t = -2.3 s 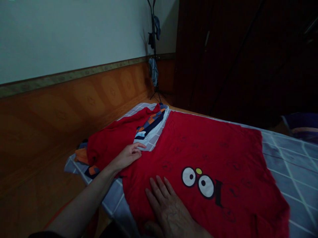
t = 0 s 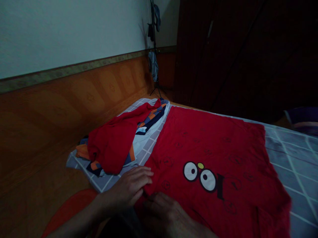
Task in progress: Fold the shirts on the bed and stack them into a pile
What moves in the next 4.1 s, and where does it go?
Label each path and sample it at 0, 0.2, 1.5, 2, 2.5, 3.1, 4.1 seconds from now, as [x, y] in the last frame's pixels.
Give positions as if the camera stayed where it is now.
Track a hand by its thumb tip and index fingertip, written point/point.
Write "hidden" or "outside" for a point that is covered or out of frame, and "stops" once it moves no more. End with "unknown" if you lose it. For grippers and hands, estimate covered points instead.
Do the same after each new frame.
left hand: [139, 188]/[151, 188] [135, 189]/[151, 180] [151, 152]/[153, 157] [165, 151]/[170, 141] [176, 148]/[174, 132] [182, 115]/[175, 110] [160, 181]/[167, 159]
right hand: [146, 229]/[144, 228] [157, 213]/[145, 195] [150, 223]/[139, 204] [150, 221]/[140, 206] [149, 225]/[141, 207] [149, 219]/[142, 206] outside/[148, 201]

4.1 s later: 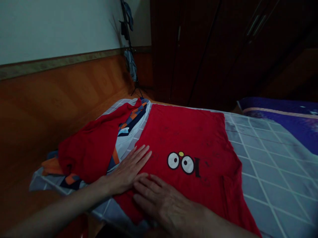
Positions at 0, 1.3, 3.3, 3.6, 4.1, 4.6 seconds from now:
red T-shirt with cartoon eyes: [184, 152] [184, 152] [175, 148] [177, 147] [181, 149] [181, 149]
left hand: [147, 175]/[152, 153] [132, 211]/[154, 207] [221, 187]/[235, 184] [227, 192]/[235, 190] unknown
right hand: [147, 232]/[136, 195] outside/[205, 224] [222, 112]/[226, 111] [223, 113]/[227, 110] [210, 124]/[213, 118] [209, 125]/[210, 119]

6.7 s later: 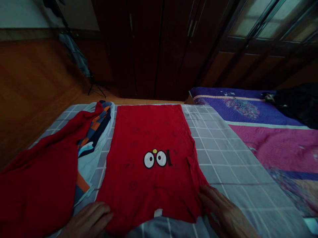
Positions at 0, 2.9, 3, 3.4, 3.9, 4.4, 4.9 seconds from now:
red T-shirt with cartoon eyes: [153, 155] [152, 137] [152, 134] [153, 136] [152, 135] [151, 135] [148, 133]
right hand: [212, 210]/[196, 195] [186, 118]/[184, 120] [179, 114]/[179, 115] [179, 114]/[178, 112] [179, 113]/[178, 112] [181, 113]/[182, 110] [193, 148]/[197, 153]

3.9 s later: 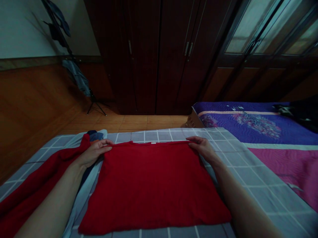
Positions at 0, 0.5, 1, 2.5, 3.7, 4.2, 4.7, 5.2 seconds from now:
red T-shirt with cartoon eyes: [153, 183] [150, 179] [146, 177] [154, 195] stops
left hand: [114, 148]/[114, 145] [118, 150]/[113, 142] [93, 202]/[92, 189] [142, 234]/[147, 204] [139, 235]/[139, 193] [139, 235]/[140, 194] unknown
right hand: [188, 144]/[186, 141] [191, 146]/[191, 139] [220, 214]/[229, 225] [142, 230]/[140, 201] [191, 191]/[197, 171] [171, 185]/[176, 163] [162, 174]/[167, 157] [163, 167]/[170, 152]

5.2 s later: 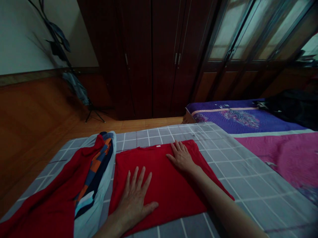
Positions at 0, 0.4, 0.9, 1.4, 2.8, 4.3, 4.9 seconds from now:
left hand: [155, 203]/[152, 174] [149, 182]/[153, 166] [135, 165]/[134, 151] [131, 176]/[131, 159] [163, 180]/[163, 163] [134, 183]/[134, 166] [132, 201]/[132, 180]
right hand: [167, 154]/[171, 143] [157, 176]/[153, 162] [154, 181]/[151, 163] [154, 182]/[151, 163] [165, 163]/[164, 150] [172, 155]/[176, 145] [220, 181]/[221, 173]

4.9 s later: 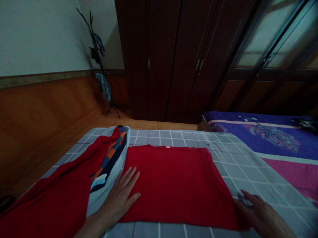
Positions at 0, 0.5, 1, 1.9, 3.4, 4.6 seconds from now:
red T-shirt with cartoon eyes: [171, 183] [170, 184] [159, 181] [142, 177] [142, 180] [150, 179]
left hand: [137, 193]/[140, 173] [128, 182]/[129, 167] [120, 175]/[123, 166] [121, 179]/[124, 169] [120, 191]/[125, 168] [154, 164]/[156, 150]
right hand: [235, 200]/[237, 192] [224, 198]/[230, 204] [193, 176]/[195, 170] [123, 202]/[119, 185] [165, 217]/[157, 212] [142, 213]/[144, 185]

